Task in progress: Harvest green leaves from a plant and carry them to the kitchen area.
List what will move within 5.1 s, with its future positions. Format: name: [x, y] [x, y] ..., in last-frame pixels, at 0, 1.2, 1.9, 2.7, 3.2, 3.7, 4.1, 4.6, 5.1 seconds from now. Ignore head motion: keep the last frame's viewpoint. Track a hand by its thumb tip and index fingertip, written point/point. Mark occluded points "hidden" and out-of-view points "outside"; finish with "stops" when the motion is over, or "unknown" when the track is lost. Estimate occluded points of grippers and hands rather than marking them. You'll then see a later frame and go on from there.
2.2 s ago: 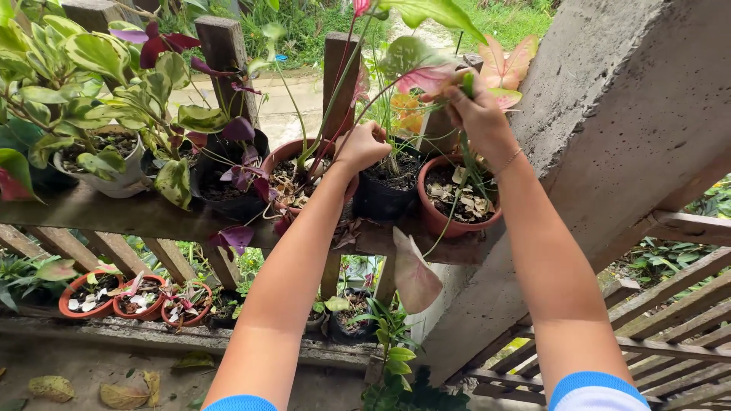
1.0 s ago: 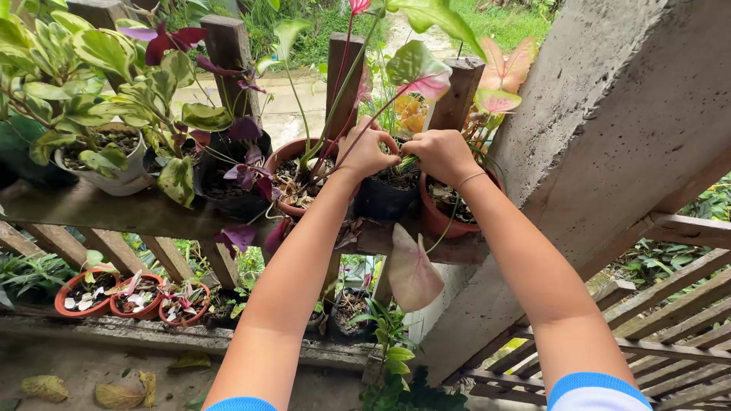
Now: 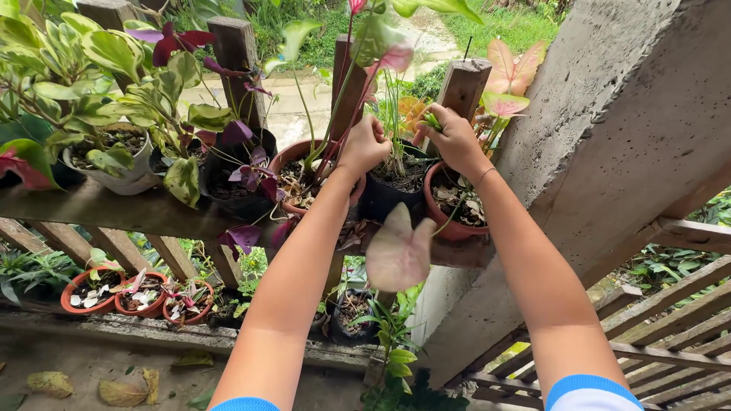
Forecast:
bunch of thin green leaves: [433, 121] [407, 140] [451, 182] [528, 257] outside outside outside outside outside
left hand: [388, 141]/[378, 132] [397, 149]/[391, 145] [397, 147]/[388, 145] [477, 226]/[487, 217] outside/[538, 404] outside outside outside outside
right hand: [418, 126]/[422, 122] [408, 144]/[401, 135] [408, 138]/[411, 119] [567, 221]/[554, 217] outside/[594, 396] outside outside outside outside

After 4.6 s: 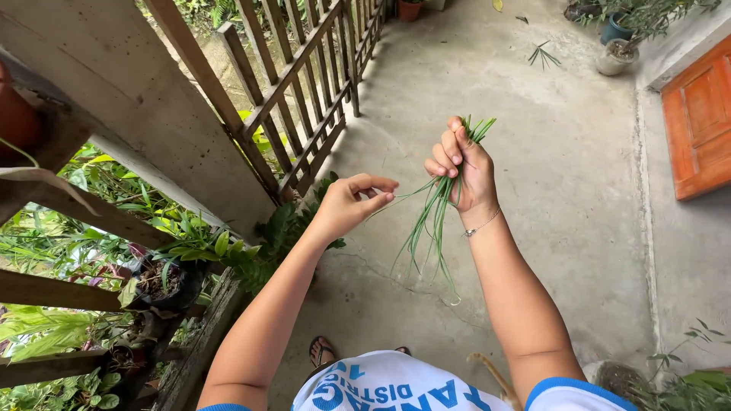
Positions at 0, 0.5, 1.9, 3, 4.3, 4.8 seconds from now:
bunch of thin green leaves: [443, 186] [476, 199] [588, 203] [611, 159] [699, 104] outside
left hand: [393, 197]/[395, 188] [422, 201]/[425, 203] [509, 228]/[499, 225] [584, 129]/[590, 123] [703, 70]/[706, 64] outside
right hand: [465, 127]/[458, 132] [504, 137]/[496, 141] [678, 176]/[666, 177] [659, 124]/[646, 122] [684, 83]/[679, 77] outside

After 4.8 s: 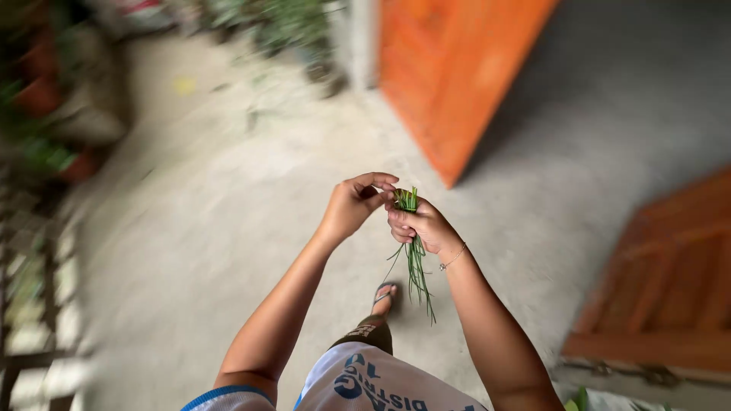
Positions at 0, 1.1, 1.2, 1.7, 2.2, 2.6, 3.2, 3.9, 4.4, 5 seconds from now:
bunch of thin green leaves: [412, 240] [728, 94] outside outside outside outside outside outside outside outside
left hand: [388, 194]/[393, 181] outside outside outside outside outside outside outside outside outside
right hand: [391, 212]/[395, 213] [724, 73]/[718, 74] outside outside outside outside outside outside outside outside

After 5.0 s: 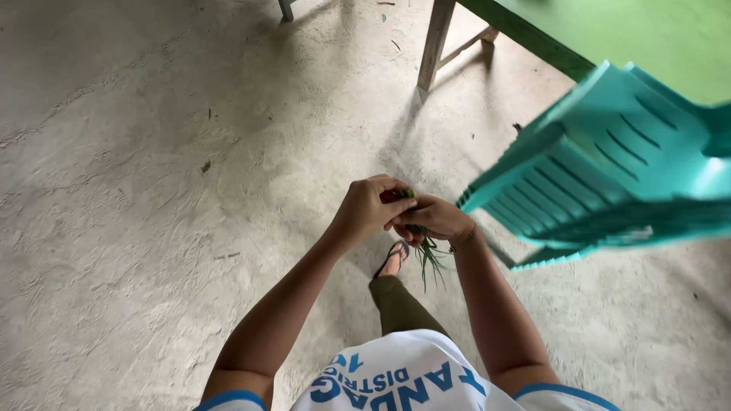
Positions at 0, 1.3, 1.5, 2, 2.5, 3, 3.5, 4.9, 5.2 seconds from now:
bunch of thin green leaves: [424, 236] outside outside outside outside outside outside outside outside
left hand: [413, 203]/[409, 195] outside outside outside outside outside outside outside outside
right hand: [396, 217]/[389, 227] outside outside outside outside outside outside outside outside

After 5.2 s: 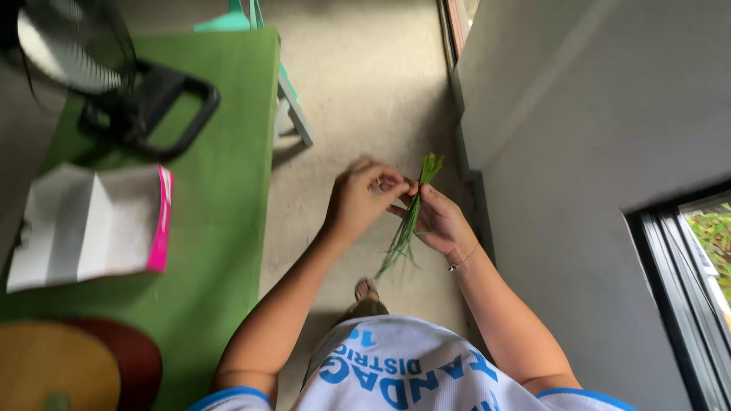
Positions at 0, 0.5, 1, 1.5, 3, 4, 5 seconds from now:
bunch of thin green leaves: [411, 213] [388, 40] outside outside outside outside outside
left hand: [401, 184]/[396, 178] [396, 42]/[399, 36] outside outside outside outside outside
right hand: [427, 184]/[414, 193] [403, 12]/[392, 19] outside outside outside outside outside

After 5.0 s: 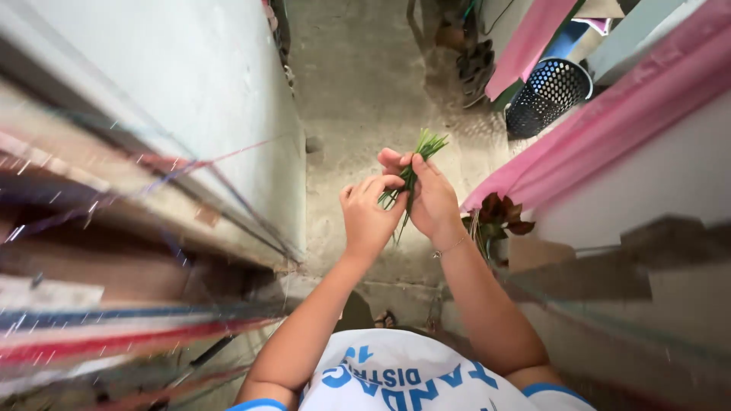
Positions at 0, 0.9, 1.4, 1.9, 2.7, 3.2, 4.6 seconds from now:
bunch of thin green leaves: [408, 177] [402, 1] outside outside outside outside outside
left hand: [406, 194]/[399, 187] outside outside outside outside outside outside
right hand: [420, 156]/[407, 163] outside outside outside outside outside outside

